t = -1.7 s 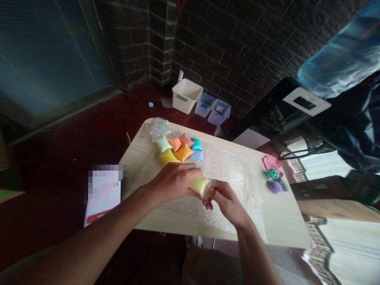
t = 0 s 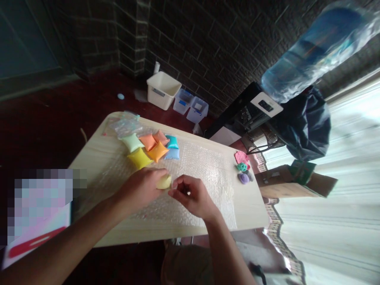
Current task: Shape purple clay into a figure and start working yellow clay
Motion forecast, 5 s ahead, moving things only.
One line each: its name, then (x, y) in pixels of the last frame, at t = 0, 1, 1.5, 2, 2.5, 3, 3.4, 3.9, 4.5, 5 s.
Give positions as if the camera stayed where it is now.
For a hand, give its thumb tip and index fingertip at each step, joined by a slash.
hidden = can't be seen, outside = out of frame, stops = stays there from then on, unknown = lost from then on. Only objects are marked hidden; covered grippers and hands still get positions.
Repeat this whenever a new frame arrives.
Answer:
right hand: (167, 195)/(172, 191) (161, 194)/(169, 194) (161, 196)/(165, 197) (161, 189)/(170, 191) (157, 189)/(162, 194) (155, 192)/(160, 197) (165, 180)/(171, 185) (157, 192)/(164, 194) (163, 185)/(171, 185) (158, 196)/(169, 195)

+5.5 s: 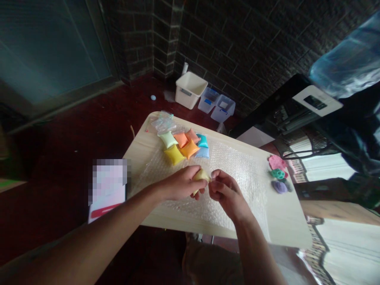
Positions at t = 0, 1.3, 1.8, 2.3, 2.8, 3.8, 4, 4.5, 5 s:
pale yellow clay packet: (201, 177) (205, 179) (205, 181) (213, 189) (229, 198) (229, 184) (219, 180) (204, 171) (194, 163)
left hand: (209, 183)/(205, 182) (217, 183)/(206, 179) (213, 170)/(201, 180) (219, 176)/(205, 187) (235, 185)/(225, 194) (233, 167)/(223, 182) (222, 165)/(213, 178) (206, 158)/(199, 170) (196, 149)/(190, 162)
right hand: (209, 182)/(213, 181) (222, 178)/(218, 186) (210, 187)/(208, 177) (220, 186)/(215, 186) (246, 207)/(238, 204) (244, 195)/(232, 185) (226, 188)/(220, 192) (211, 174)/(207, 178) (209, 172)/(197, 161)

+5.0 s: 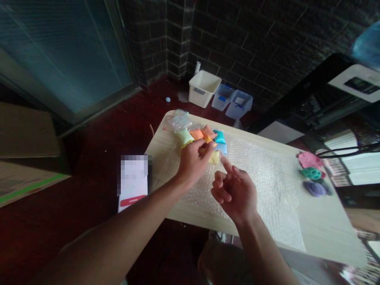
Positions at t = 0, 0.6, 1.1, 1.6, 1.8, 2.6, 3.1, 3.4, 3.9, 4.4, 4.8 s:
pale yellow clay packet: (213, 158) (210, 163) (209, 164) (208, 166) (212, 165) (218, 168) (219, 171) (224, 169) (216, 170) (216, 170) (215, 173)
left hand: (215, 143)/(208, 157) (215, 151)/(211, 157) (214, 155)/(211, 161) (215, 153)/(210, 163) (215, 152)/(211, 163) (218, 152)/(210, 165) (219, 154)/(214, 165) (228, 175)/(226, 175) (213, 173)/(216, 167) (209, 173)/(216, 166) (212, 173)/(215, 172)
right hand: (230, 166)/(216, 156) (217, 178)/(214, 164) (215, 180)/(213, 162) (212, 180)/(209, 163) (214, 175)/(213, 161) (233, 166)/(222, 169) (209, 178)/(216, 183) (232, 170)/(229, 172) (222, 180)/(216, 167) (225, 178)/(217, 166) (220, 176)/(215, 168)

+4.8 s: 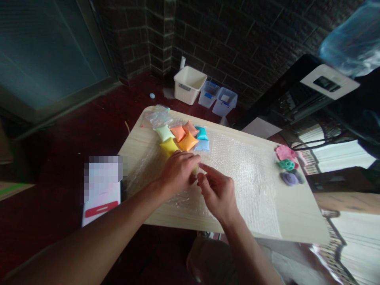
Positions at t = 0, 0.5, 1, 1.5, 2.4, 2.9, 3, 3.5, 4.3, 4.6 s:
pale yellow clay packet: (195, 171) (196, 173) (199, 170) (194, 175) (194, 168) (203, 168) (203, 169) (198, 169) (196, 176) (198, 174)
left hand: (193, 171)/(196, 170) (195, 170)/(195, 175) (200, 169)/(199, 166) (191, 178)/(193, 178) (189, 169)/(200, 154) (198, 165)/(205, 160) (199, 164)/(205, 161) (197, 163)/(202, 165) (196, 174)/(197, 173) (200, 174)/(197, 173)
right hand: (199, 174)/(196, 166) (201, 174)/(191, 177) (204, 174)/(191, 168) (194, 191)/(189, 177) (196, 182)/(193, 163) (197, 178)/(202, 164) (196, 178)/(202, 164) (198, 177)/(199, 165) (195, 178)/(193, 172) (195, 182)/(190, 173)

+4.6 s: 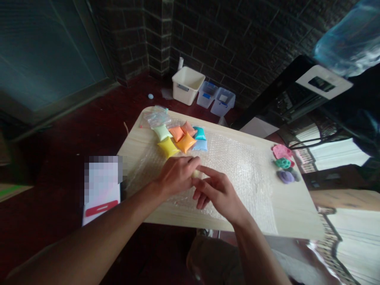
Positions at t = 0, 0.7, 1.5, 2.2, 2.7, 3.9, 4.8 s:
pale yellow clay packet: (196, 173) (200, 170) (198, 172) (204, 168) (204, 176) (199, 178) (197, 173)
left hand: (197, 173)/(195, 172) (195, 165)/(197, 167) (191, 173)/(195, 169) (198, 173)/(202, 171) (197, 171)/(199, 174) (198, 175)/(196, 177) (198, 168)/(198, 170)
right hand: (193, 180)/(188, 172) (200, 177)/(191, 166) (203, 182)/(194, 169) (204, 176)/(201, 165) (200, 177)/(202, 175) (190, 187)/(188, 181) (206, 173)/(189, 175)

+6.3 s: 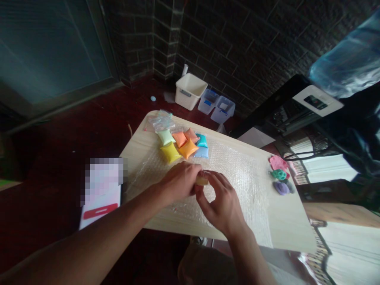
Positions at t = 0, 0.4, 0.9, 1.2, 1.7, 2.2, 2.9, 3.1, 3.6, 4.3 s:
pale yellow clay packet: (202, 180) (201, 179) (200, 181) (201, 183) (198, 182) (202, 183) (203, 182) (206, 182) (197, 186) (197, 185)
left hand: (195, 185)/(198, 181) (201, 190)/(206, 172) (201, 178)/(204, 163) (196, 176)/(203, 163) (193, 173)/(198, 169) (193, 174)/(198, 172) (200, 178)/(202, 172) (199, 184)/(202, 178) (195, 194)/(200, 190) (194, 192)/(196, 181)
right hand: (199, 189)/(196, 177) (199, 188)/(199, 176) (203, 179)/(201, 180) (205, 179)/(201, 185) (203, 179)/(196, 183) (211, 180)/(203, 179) (204, 186)/(203, 183) (199, 185)/(202, 182) (199, 190)/(194, 183) (196, 195)/(191, 182)

